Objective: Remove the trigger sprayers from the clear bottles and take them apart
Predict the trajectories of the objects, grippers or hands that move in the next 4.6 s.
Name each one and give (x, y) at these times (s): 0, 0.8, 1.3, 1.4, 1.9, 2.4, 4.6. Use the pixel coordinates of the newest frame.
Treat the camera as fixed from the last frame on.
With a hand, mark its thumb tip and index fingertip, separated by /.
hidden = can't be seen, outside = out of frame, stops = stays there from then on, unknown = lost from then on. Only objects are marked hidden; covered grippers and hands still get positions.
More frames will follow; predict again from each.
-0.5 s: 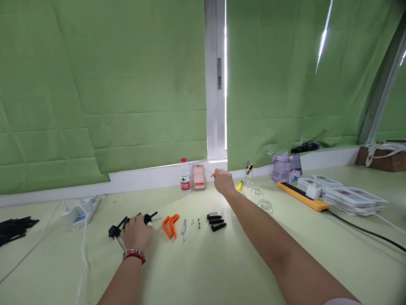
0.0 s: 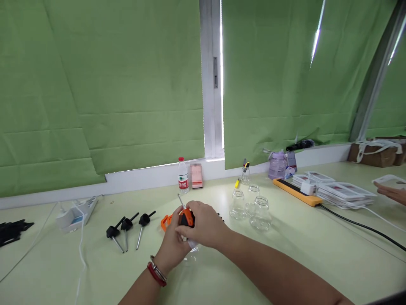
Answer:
clear plastic bottle: (190, 248) (171, 267) (169, 266) (169, 266) (169, 268) (168, 264) (189, 230)
black sprayer with orange trigger: (187, 219) (173, 231) (172, 231) (172, 231) (171, 231) (170, 230) hidden
small brass nozzle tip: (178, 195) (201, 220) (202, 220) (202, 220) (201, 220) (199, 219) hidden
left hand: (197, 236)/(190, 207) (181, 224)/(184, 223) (179, 224)/(181, 226) stops
right hand: (181, 229)/(187, 217) (199, 215)/(203, 220) (200, 213)/(203, 222) (200, 213)/(203, 223) (198, 215)/(201, 221) (200, 223)/(200, 223) (194, 244)/(187, 218)

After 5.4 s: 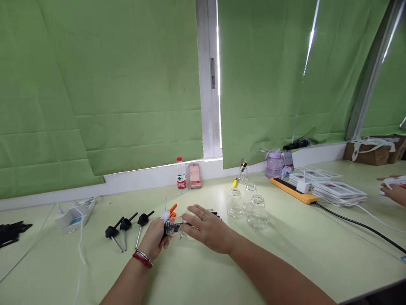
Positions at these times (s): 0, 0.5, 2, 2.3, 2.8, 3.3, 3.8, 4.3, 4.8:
clear plastic bottle: (188, 230) (193, 235) (244, 222) (245, 220) (248, 214) stops
black sprayer with orange trigger: (168, 227) (173, 233) (166, 220) (166, 221) (170, 226) (176, 232) (185, 233) (187, 239) (191, 241)
left hand: (172, 211)/(173, 225) (178, 215)/(182, 229) (170, 215)/(167, 221) (171, 214)/(169, 221) (178, 217)/(175, 223) (185, 224)/(179, 232) (192, 233)/(190, 233) (193, 244)/(184, 246) (198, 246)/(187, 249)
right hand: (195, 232)/(180, 230) (202, 258)/(196, 268) (244, 237)/(249, 216) (245, 234)/(250, 214) (250, 225)/(257, 205) (219, 242)/(212, 226) (206, 239)/(205, 244) (207, 241)/(203, 243) (209, 244)/(203, 236)

